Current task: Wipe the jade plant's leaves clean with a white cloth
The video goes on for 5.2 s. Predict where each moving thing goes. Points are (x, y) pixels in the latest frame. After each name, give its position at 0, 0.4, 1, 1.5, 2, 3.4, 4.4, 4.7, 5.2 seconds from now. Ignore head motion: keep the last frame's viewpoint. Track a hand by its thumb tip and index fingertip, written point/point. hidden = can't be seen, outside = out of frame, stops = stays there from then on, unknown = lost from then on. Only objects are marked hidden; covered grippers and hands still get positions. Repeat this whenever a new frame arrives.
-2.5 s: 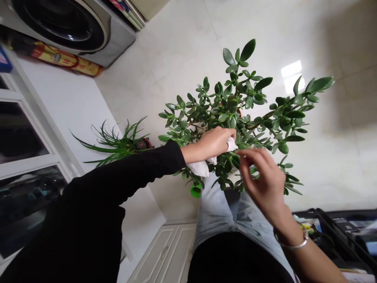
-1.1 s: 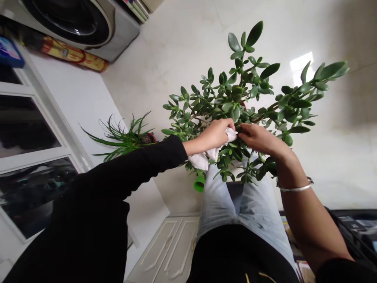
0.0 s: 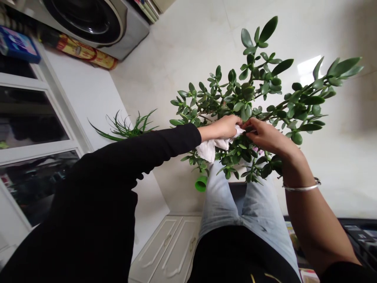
white cloth: (214, 146) (215, 148) (215, 145) (224, 143) (223, 145) (223, 141) (226, 141) (227, 140) (241, 139)
left hand: (231, 132)/(242, 131) (233, 133)/(243, 132) (227, 135)/(235, 137) (229, 126)/(251, 125) (238, 127)/(249, 131) (243, 120)/(268, 127) (246, 130)/(251, 138) (245, 129)/(251, 138) (249, 127)/(255, 135)

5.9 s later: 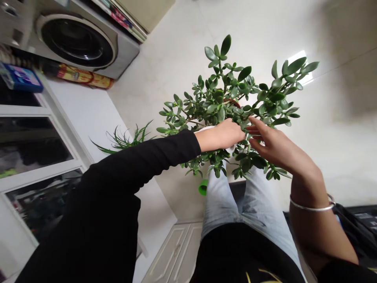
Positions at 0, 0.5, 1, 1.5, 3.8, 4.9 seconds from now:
white cloth: (230, 149) (232, 146) (229, 137) (237, 156) (211, 66) (238, 141)
left hand: (231, 138)/(234, 143) (230, 136)/(229, 143) (236, 134)/(246, 137) (237, 150)/(237, 155) (224, 53)/(230, 94) (239, 137)/(243, 140)
right hand: (249, 140)/(245, 118) (250, 142)/(244, 123) (251, 165)/(244, 168) (253, 167)/(244, 165) (253, 169)/(245, 168) (247, 170)/(240, 164)

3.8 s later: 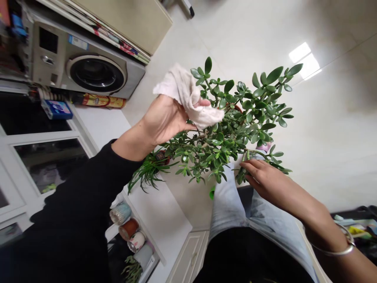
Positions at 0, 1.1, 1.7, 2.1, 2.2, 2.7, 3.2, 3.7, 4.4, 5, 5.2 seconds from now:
white cloth: (187, 94) (235, 147) (229, 148) (228, 149) (228, 150) (229, 129) (231, 129) (233, 146) (233, 139) (231, 143) (232, 143)
left hand: (193, 86)/(210, 111) (235, 143)/(240, 145) (231, 142)/(232, 148) (229, 142)/(229, 147) (230, 143)/(229, 148) (231, 144)/(230, 150) (232, 144)/(232, 149) (233, 140)/(238, 143) (228, 137)/(232, 139) (225, 140)/(229, 147) (227, 140)/(229, 146)
right hand: (248, 174)/(241, 173) (243, 175)/(236, 170) (222, 189)/(211, 171) (219, 186)/(220, 168) (220, 179)/(220, 165) unknown

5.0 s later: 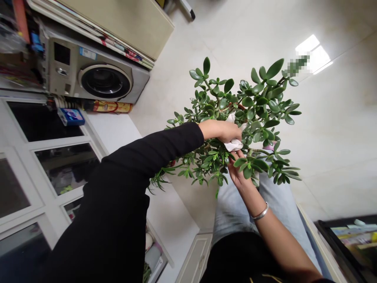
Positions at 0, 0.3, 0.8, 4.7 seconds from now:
white cloth: (234, 144) (235, 144) (235, 131) (241, 141)
left hand: (227, 141)/(232, 147) (230, 140)/(232, 147) (228, 128)/(233, 133) (232, 140)/(244, 127)

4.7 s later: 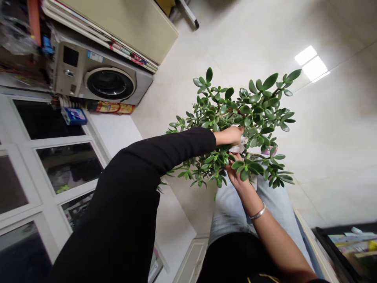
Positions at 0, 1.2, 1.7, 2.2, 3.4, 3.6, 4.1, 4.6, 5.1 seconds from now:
white cloth: (239, 145) (243, 135) hidden hidden (237, 139) (237, 138) (237, 138) (239, 138) (240, 134)
left hand: (231, 144)/(242, 132) (239, 133)/(242, 130) unknown

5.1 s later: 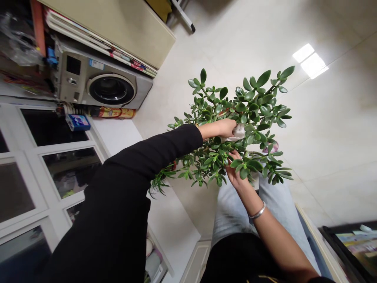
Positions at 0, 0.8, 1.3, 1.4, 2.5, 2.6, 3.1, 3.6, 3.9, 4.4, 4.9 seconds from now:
white cloth: (237, 133) (245, 143) (250, 148) (251, 148) (250, 149) (250, 150) (248, 150) (243, 142) (224, 133) (236, 148) (237, 147)
right hand: (229, 153)/(233, 150) (240, 157)/(243, 150) (237, 153)/(243, 147) (239, 153)/(243, 147) (237, 156)/(239, 151) (240, 162)/(243, 156) (237, 154)/(239, 150) (240, 153)/(243, 150) (239, 154)/(238, 151) (235, 155)/(239, 147) (238, 154)/(239, 148)

